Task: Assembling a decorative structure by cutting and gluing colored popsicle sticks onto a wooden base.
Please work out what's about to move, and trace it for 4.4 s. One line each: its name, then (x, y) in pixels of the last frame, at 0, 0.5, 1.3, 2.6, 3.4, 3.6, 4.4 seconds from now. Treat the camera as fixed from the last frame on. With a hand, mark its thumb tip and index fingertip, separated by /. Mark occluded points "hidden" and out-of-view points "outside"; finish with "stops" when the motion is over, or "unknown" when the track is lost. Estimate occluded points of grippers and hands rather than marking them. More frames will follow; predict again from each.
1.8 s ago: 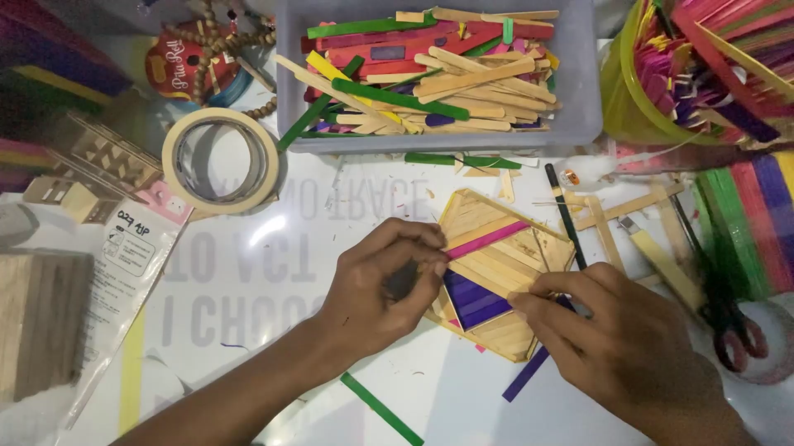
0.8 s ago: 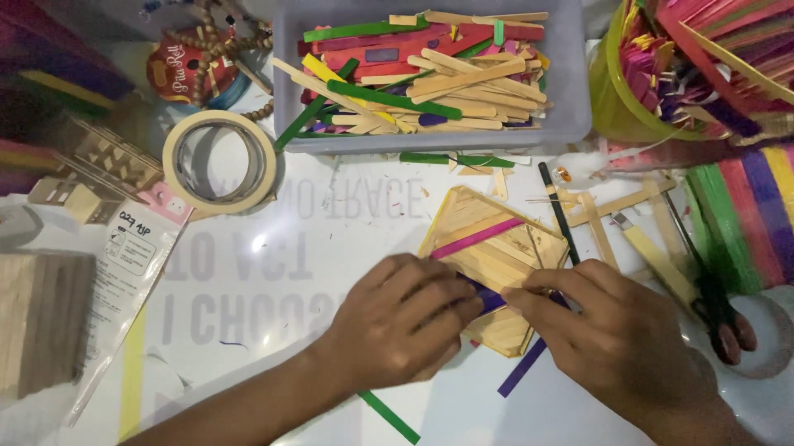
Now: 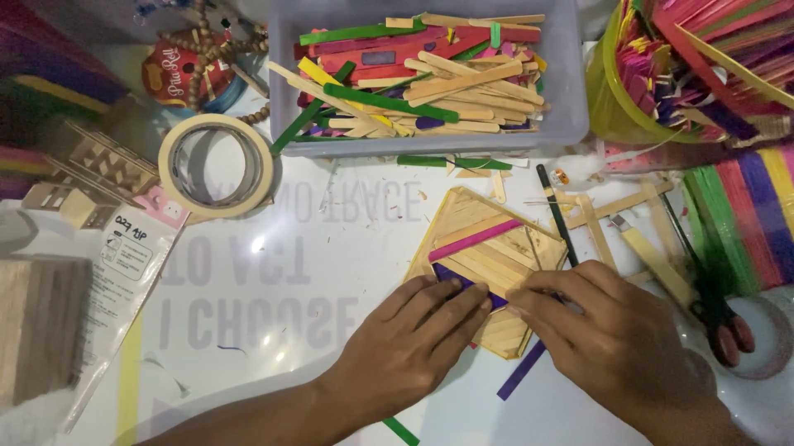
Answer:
plain wooden popsicle stick: (483, 278) (485, 278) (499, 288) (498, 283) stops
black pencil: (562, 227) (562, 227) (562, 227) (668, 304) (648, 281) stops
right hand: (522, 303)/(513, 297) (525, 304)/(515, 298) (674, 298)/(669, 253) (575, 320)/(566, 291) (529, 299)/(536, 298) stops

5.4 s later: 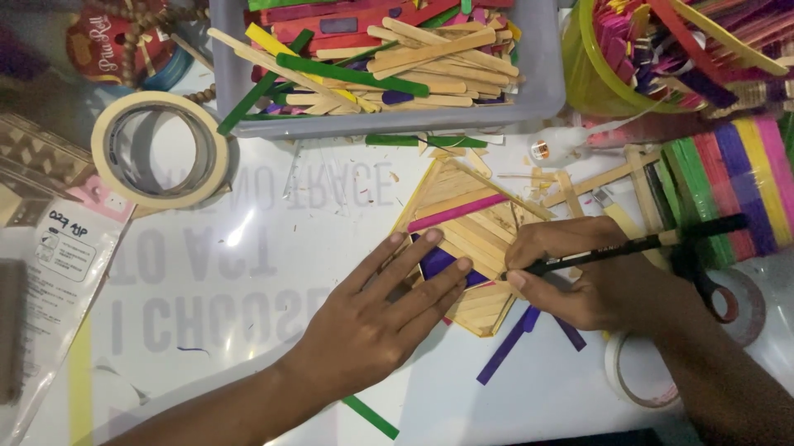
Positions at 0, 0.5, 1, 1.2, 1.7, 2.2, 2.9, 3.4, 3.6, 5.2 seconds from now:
black pencil: (630, 247) (628, 245) (628, 244) (629, 243) (629, 244) (634, 240) (629, 243) (629, 243) (628, 246) (643, 226)
left hand: (441, 297)/(466, 280) (440, 296)/(467, 278) (441, 297)/(465, 278) (440, 297)/(467, 279) (440, 297)/(466, 279) (441, 295)/(467, 278) (441, 297)/(466, 280) (440, 297)/(467, 280) (440, 298)/(467, 279) (462, 317)/(477, 288)
right hand: (508, 279)/(512, 279) (507, 280)/(512, 284) (508, 278)/(515, 283) (511, 275)/(520, 283) (508, 277)/(519, 285) (513, 274)/(524, 282) (510, 280)/(517, 285) (508, 276)/(521, 284) (506, 275)/(524, 286) (658, 306)/(679, 274)

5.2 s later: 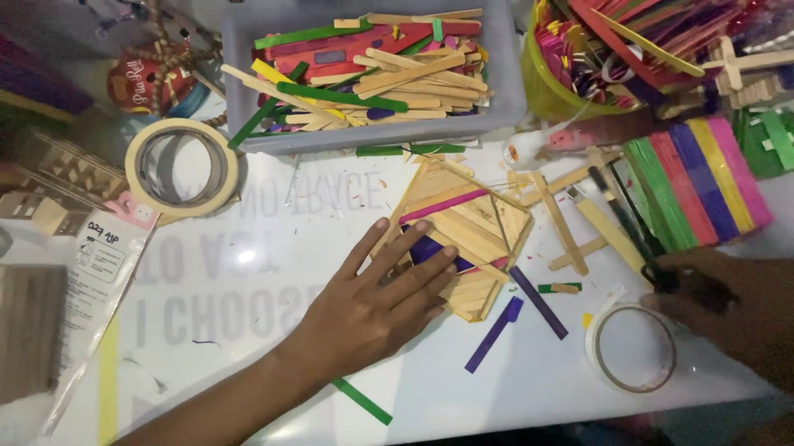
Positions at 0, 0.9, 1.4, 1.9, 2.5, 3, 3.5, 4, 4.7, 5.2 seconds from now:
plain wooden popsicle stick: (464, 253) (468, 258) (480, 351) (511, 305) (525, 287) (517, 265) (490, 218) (490, 222) stops
black pencil: (627, 224) (599, 246) stops
black and red scissors: (649, 239) (649, 239) (649, 239) (652, 251) (701, 303) (540, 304) (515, 258) (511, 254) (510, 250) (508, 249)
left hand: (444, 303)/(455, 276) (437, 296)/(447, 268) (451, 350)/(459, 320) (498, 326)/(492, 321) (516, 312)/(509, 292) (499, 291)/(503, 273) (477, 244)/(476, 237) (477, 239)/(477, 227) stops
right hand: (647, 300)/(666, 269) (494, 287)/(499, 269) (525, 369)/(511, 346) (665, 291)/(674, 249) (712, 333)/(717, 280) (534, 394)/(516, 283) (507, 347)/(481, 244) (512, 335)/(486, 250) (508, 333)/(484, 261) (506, 337)/(487, 262)

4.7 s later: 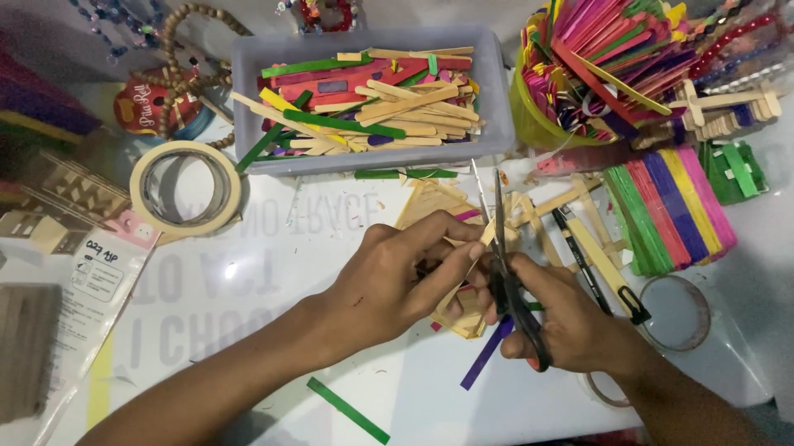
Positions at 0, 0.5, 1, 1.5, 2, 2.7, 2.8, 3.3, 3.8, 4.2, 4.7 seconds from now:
square wooden popsicle-stick base: (449, 253) (449, 253) (449, 253) (449, 253) (449, 253) (449, 253) (449, 253) (449, 253) (446, 265) (437, 281) (436, 281)
plain wooden popsicle stick: (484, 240) (482, 241) (482, 240) (483, 242) (462, 236) (447, 256) (451, 260) (467, 282) (447, 275) (437, 291) (436, 289)
black and red scissors: (504, 269) (502, 267) (500, 267) (501, 267) (614, 272) (615, 286) (617, 290) (625, 296) stops
left hand: (474, 256)/(475, 242) (473, 254)/(472, 244) (473, 252)/(472, 245) (473, 252)/(475, 242) (457, 249)/(468, 219) (432, 254)/(435, 264) (434, 260)/(449, 263) (452, 273)/(451, 250) (411, 272)/(406, 248) (400, 288)/(391, 278) (395, 285)/(392, 280)
right hand: (503, 347)/(478, 279) (501, 351)/(481, 279) (488, 345)/(480, 281) (485, 346)/(481, 278) (590, 365)/(580, 264) (630, 321)/(632, 292) (604, 306)/(613, 281) (475, 295)/(483, 290) (474, 289)/(478, 284) (463, 307)/(465, 293) (469, 308)/(468, 292)

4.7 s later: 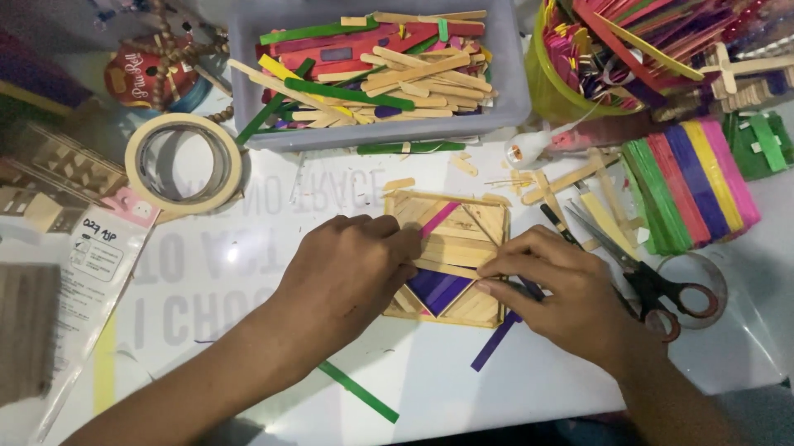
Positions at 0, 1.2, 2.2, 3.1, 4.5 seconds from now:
left hand: (401, 264)/(399, 259) (358, 282)/(391, 280) (361, 283)/(399, 275) (363, 270)/(395, 255) (397, 252)/(375, 260)
right hand: (479, 287)/(478, 271) (488, 275)/(489, 272) (485, 284)/(485, 279) (488, 280)/(485, 271) (469, 266)/(474, 266)

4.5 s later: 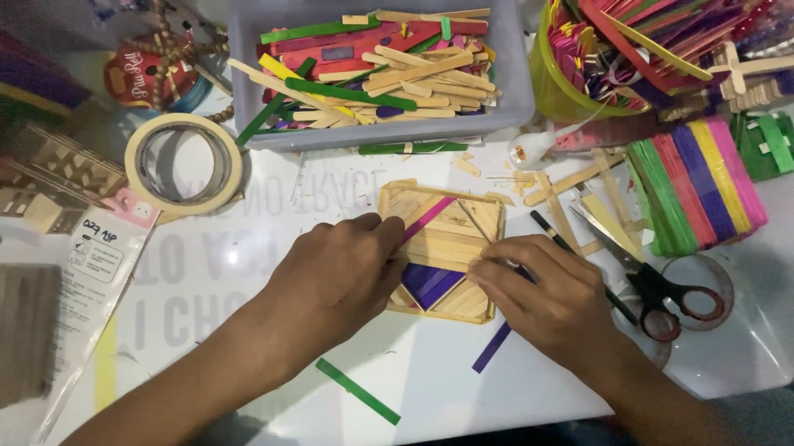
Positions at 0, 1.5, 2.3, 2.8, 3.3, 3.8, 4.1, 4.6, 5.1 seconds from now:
square wooden popsicle-stick base: (440, 254) (429, 259) (429, 264) stops
plain wooden popsicle stick: (438, 263) (431, 271) (435, 272) (441, 271) (435, 274) (425, 274) stops
left hand: (399, 253)/(377, 261) (407, 283)/(414, 217) (438, 282)/(448, 252) (439, 278)/(446, 267) (437, 273)/(439, 265) (435, 281)/(432, 263) (438, 282)/(431, 264) (437, 276)/(446, 244) (398, 283)/(428, 233)
right hand: (471, 268)/(476, 268) (470, 283)/(474, 274) (473, 283)/(469, 271) (525, 260)/(524, 240) (487, 281)/(477, 270) (466, 277)/(467, 269) (467, 274)/(465, 268) (472, 271)/(468, 268) (472, 287)/(459, 281)

